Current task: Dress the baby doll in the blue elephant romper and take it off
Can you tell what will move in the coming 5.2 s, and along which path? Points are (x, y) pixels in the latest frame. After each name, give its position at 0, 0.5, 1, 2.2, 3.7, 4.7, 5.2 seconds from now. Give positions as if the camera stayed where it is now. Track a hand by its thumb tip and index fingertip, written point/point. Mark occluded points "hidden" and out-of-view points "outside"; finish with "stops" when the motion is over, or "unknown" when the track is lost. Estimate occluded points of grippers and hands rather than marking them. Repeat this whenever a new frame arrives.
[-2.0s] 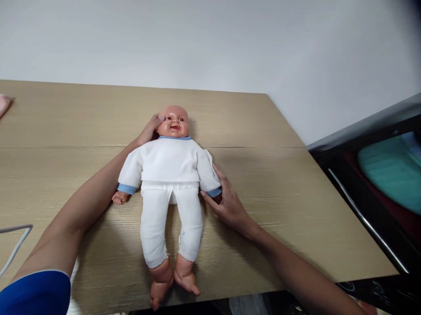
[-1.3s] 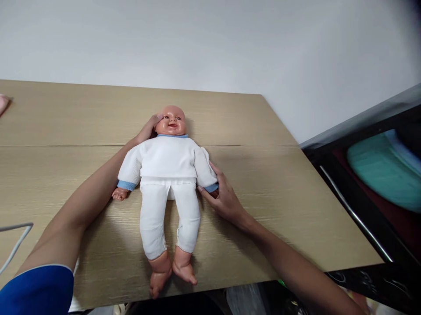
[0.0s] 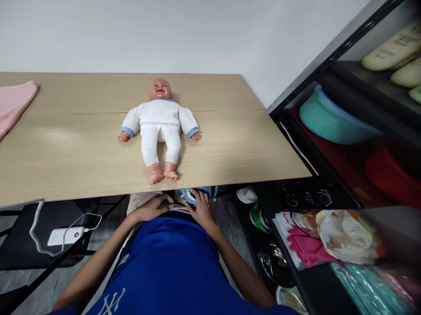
blue elephant romper: (194, 194) (197, 197) (198, 197) (196, 184) (163, 187) (146, 193) (149, 194)
left hand: (174, 207)/(173, 204) (186, 193)/(184, 185) (171, 201)/(176, 198) (186, 186)/(176, 137) (147, 187)/(149, 178) (133, 194)/(132, 191) (144, 189)/(144, 181)
right hand: (187, 202)/(189, 190) (208, 207)/(210, 197) (219, 191)/(218, 190) (180, 136)/(178, 140) (171, 148)/(174, 154) (167, 190)/(162, 178) (149, 195)/(146, 182)

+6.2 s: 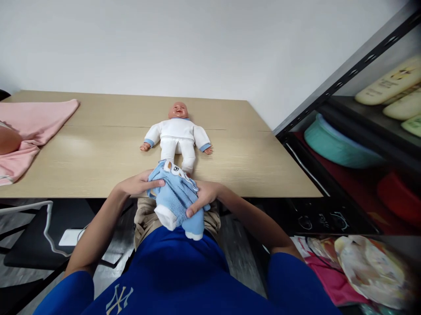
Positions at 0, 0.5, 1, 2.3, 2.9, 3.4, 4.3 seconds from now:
blue elephant romper: (177, 195) (178, 189) (177, 186) (178, 183) (180, 168) (182, 170) (188, 169)
left hand: (165, 183)/(168, 186) (162, 191)/(167, 182) (167, 181)/(162, 182) (165, 183)/(164, 171) (167, 166)/(167, 163) (166, 154)/(163, 150) (184, 173)/(187, 170)
right hand: (186, 214)/(170, 197) (180, 188)/(169, 178) (172, 181)/(169, 173) (179, 182)/(177, 165) (178, 171)/(176, 156) (197, 165)/(193, 163) (195, 169)/(188, 162)

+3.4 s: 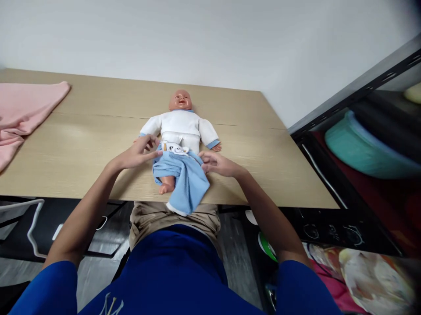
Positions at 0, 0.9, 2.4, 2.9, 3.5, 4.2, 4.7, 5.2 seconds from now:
blue elephant romper: (182, 172) (189, 173) (188, 171) (193, 183) (194, 182) (193, 180) (191, 173) (188, 167)
left hand: (164, 154)/(161, 147) (185, 178)/(188, 174) (203, 162)/(202, 166) (192, 180)/(191, 173) (194, 179)/(191, 171) (195, 170)/(195, 163) (194, 173)/(196, 160) (192, 167)/(192, 164)
right hand: (199, 168)/(195, 164) (198, 174)/(190, 164) (193, 175)/(196, 162) (198, 189)/(202, 185) (207, 184)/(210, 183) (204, 182)/(206, 167) (203, 179)/(206, 164) (206, 177)/(207, 166)

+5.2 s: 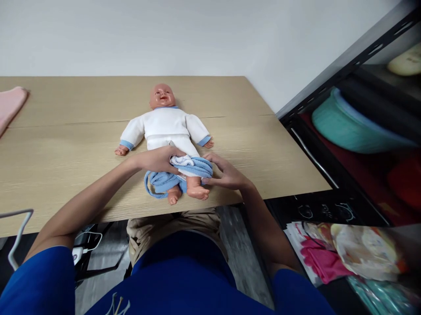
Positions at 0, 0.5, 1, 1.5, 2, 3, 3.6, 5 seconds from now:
blue elephant romper: (179, 174) (180, 171) (173, 161) (170, 154) (168, 151) (166, 146) (166, 150) (168, 147)
left hand: (183, 174)/(183, 170) (165, 176)/(160, 166) (152, 153)/(148, 149) (151, 140)/(147, 143) (147, 136)/(148, 137) (153, 124)/(146, 127) unknown
right hand: (200, 181)/(200, 168) (200, 161)/(203, 161) (187, 141)/(190, 143) (186, 135)/(189, 140) (186, 130)/(188, 136) (179, 131)/(185, 130) (188, 133)/(188, 136) (132, 133)/(124, 129)

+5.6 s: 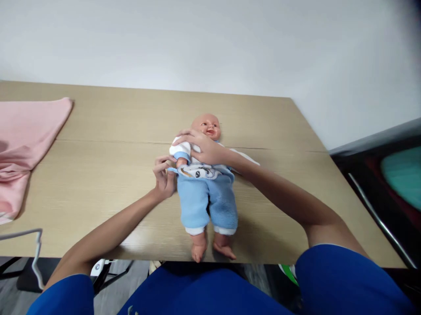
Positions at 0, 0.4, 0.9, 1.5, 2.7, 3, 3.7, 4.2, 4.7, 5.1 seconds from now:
blue elephant romper: (207, 192) (206, 189) (202, 185) stops
left hand: (171, 172)/(169, 168) (170, 158)/(167, 156) (175, 148)/(169, 151) (186, 141)/(179, 141) unknown
right hand: (186, 153)/(177, 150) (187, 165)/(194, 162) (188, 153)/(191, 150) (197, 148)/(202, 145) (203, 148)/(207, 144) (205, 147)/(209, 145) (230, 158)/(231, 151) (252, 167)/(261, 154) (223, 161)/(223, 146) (244, 161)/(234, 164)

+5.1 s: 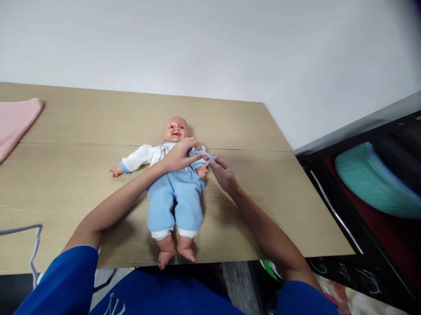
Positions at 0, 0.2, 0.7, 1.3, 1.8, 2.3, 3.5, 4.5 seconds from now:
blue elephant romper: (175, 186) (175, 185) (175, 186) (176, 185) (175, 185) (176, 185) (184, 181) (182, 182)
left hand: (206, 154)/(199, 153) (198, 154)/(196, 154) (192, 146)/(192, 145) (187, 148)/(191, 144) (190, 147)/(193, 144) (193, 149)/(192, 146) (157, 171)/(154, 173) (159, 212)/(153, 197)

